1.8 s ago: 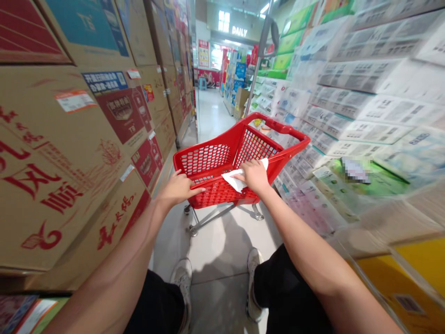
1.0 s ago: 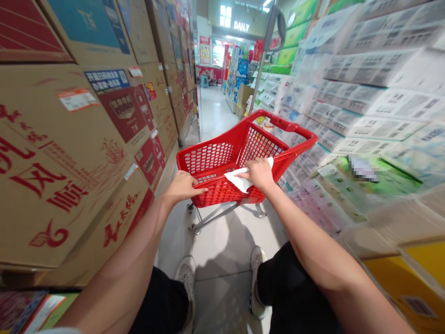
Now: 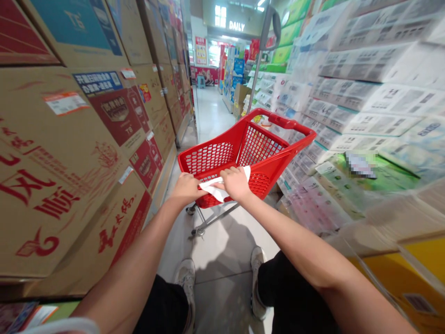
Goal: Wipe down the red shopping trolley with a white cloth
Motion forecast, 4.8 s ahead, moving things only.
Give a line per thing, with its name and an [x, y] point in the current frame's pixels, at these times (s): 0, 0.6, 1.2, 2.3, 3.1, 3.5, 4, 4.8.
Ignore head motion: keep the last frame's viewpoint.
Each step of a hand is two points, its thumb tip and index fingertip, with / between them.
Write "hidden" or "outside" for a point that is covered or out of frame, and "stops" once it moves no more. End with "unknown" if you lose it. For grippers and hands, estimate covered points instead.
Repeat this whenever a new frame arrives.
red shopping trolley: [239, 158] [232, 158] [232, 158] [225, 162] [222, 163] [221, 163] stops
white cloth: [219, 187] [244, 175] [219, 185] [247, 176] [252, 174] [235, 178] [244, 174] [245, 175]
left hand: [210, 188]/[198, 190] [204, 188]/[190, 192] [208, 189]/[194, 188] [204, 186]/[196, 184] [216, 182]/[206, 179] [215, 181]/[205, 179] [207, 180]/[199, 179] [209, 177]/[201, 179]
right hand: [213, 182]/[224, 178] [240, 167]/[251, 163] [212, 179]/[224, 176] [239, 168]/[252, 165] [246, 166]/[259, 162] [228, 173]/[237, 169] [248, 155]/[251, 163] [248, 160]/[250, 165]

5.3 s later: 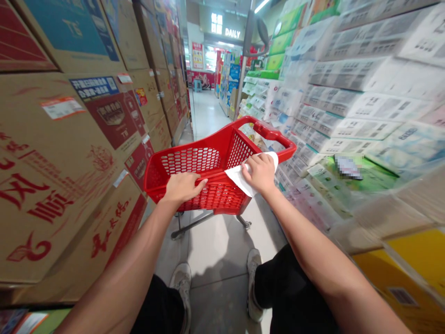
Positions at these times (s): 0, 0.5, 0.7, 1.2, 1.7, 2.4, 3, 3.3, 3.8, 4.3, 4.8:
red shopping trolley: [214, 165] [213, 166] [211, 167] [213, 171] [224, 167] [222, 168] [213, 162] [213, 159] [222, 154] [227, 178] [227, 178]
white cloth: [245, 176] [261, 160] [260, 164] [255, 181] [230, 171] [232, 176] [233, 182] [241, 180] [231, 180] [249, 144] [284, 153]
left hand: [206, 180]/[198, 182] [204, 181]/[196, 182] [203, 181]/[194, 182] [190, 178]/[188, 173] [213, 177]/[214, 166] [203, 161]/[202, 165] [186, 163]/[193, 160] [234, 191]/[232, 171] [208, 149]/[216, 151] [200, 137]/[205, 134] [243, 180]/[246, 176]
right hand: [242, 166]/[245, 168] [273, 154]/[271, 152] [272, 153]/[271, 156] [256, 160]/[264, 165] [229, 178]/[230, 177] unknown

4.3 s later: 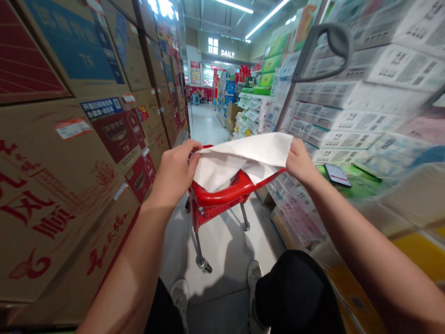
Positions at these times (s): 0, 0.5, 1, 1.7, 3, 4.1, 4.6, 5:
red shopping trolley: [224, 190] [224, 190] [222, 170] [216, 175] [218, 174] [223, 168] [215, 172] [213, 172]
white cloth: [242, 160] [273, 167] [246, 192] [250, 177] [239, 180] [232, 185] [238, 184] [240, 182]
left hand: [199, 155]/[203, 152] [236, 193]/[239, 189] [217, 173]/[221, 172] [187, 173]/[189, 183] [189, 175]/[194, 179] [191, 176]/[195, 182] [185, 175]/[191, 181] [186, 174]/[191, 179]
right hand: [267, 143]/[261, 141] [289, 144]/[286, 146] [224, 189]/[220, 180] [231, 171]/[236, 168] [236, 166]/[242, 167] [199, 179]/[208, 180] [224, 170]/[231, 170] [231, 167]/[236, 167]

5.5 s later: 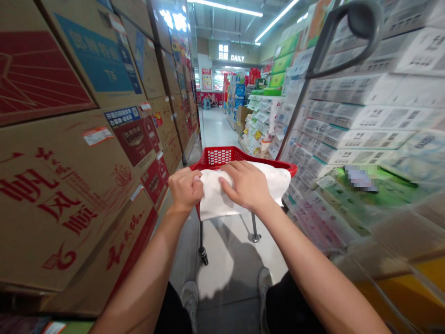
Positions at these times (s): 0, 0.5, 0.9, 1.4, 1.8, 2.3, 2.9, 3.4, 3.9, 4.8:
red shopping trolley: [226, 167] [227, 167] [226, 176] [227, 174] [227, 172] [226, 173] [227, 173] [227, 179] [232, 168] [230, 164]
white cloth: [240, 190] [244, 189] [251, 183] [246, 187] [245, 190] [244, 189] [245, 189] [252, 185] [244, 192] [243, 189]
right hand: [220, 179]/[223, 172] [225, 177]/[231, 169] [253, 164]/[254, 167] [240, 166]/[243, 167] [236, 172]/[237, 167] [239, 170]/[240, 166] [237, 171]/[241, 167] [250, 163]/[254, 170] [216, 179]/[223, 180] [215, 178]/[220, 176]

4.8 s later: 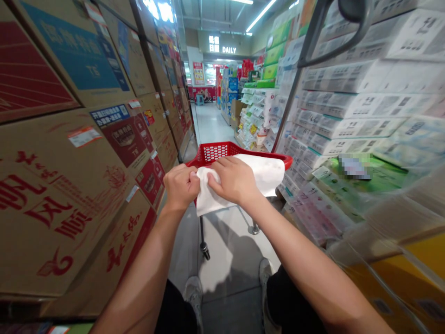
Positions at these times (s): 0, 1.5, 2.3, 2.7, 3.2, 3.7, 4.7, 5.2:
red shopping trolley: [224, 160] [221, 177] [222, 185] [220, 188] [216, 182] [222, 194] [223, 188] [215, 185]
white cloth: [238, 184] [275, 184] [249, 184] [252, 184] [247, 188] [240, 187] [240, 200] [247, 196]
left hand: [194, 174]/[196, 182] [211, 180]/[206, 187] [180, 186]/[183, 195] [157, 185]/[160, 182] [234, 187]/[230, 184] [223, 162]/[226, 158] [198, 161]/[193, 138] [203, 172]/[203, 157]
right hand: [209, 174]/[215, 172] [283, 162]/[273, 160] [250, 165]/[249, 178] [256, 160]/[253, 169] [246, 164]/[241, 173] [236, 191]/[231, 179] [236, 186]/[242, 195] [241, 188]/[246, 193]

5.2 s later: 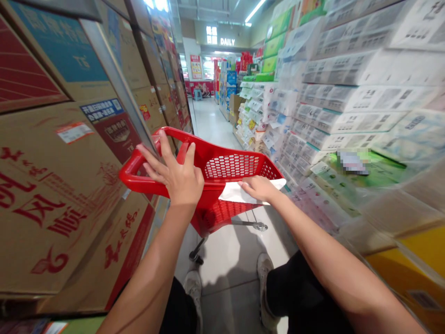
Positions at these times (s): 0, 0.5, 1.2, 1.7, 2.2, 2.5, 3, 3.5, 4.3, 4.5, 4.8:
white cloth: [245, 192] [252, 192] [239, 193] [231, 193] [225, 192] [246, 190] [220, 188] [255, 189] [232, 191] [248, 190] [235, 191]
left hand: [199, 168]/[198, 152] [215, 187]/[209, 186] [207, 185]/[199, 181] [199, 182]/[195, 181] [197, 182]/[193, 183] [200, 182]/[193, 180] [201, 176]/[202, 180] [203, 181]/[197, 180] [203, 185]/[198, 181] [203, 185]/[197, 180] [202, 181]/[198, 181]
right hand: [238, 184]/[244, 189] [244, 188]/[253, 187] [234, 187]/[243, 185] [228, 185]/[240, 185] [225, 185]/[237, 184] [248, 184]/[258, 184] [208, 180]/[217, 180] [260, 183]/[269, 182] [231, 183]/[242, 184] [251, 183]/[261, 184] [232, 184]/[243, 185]

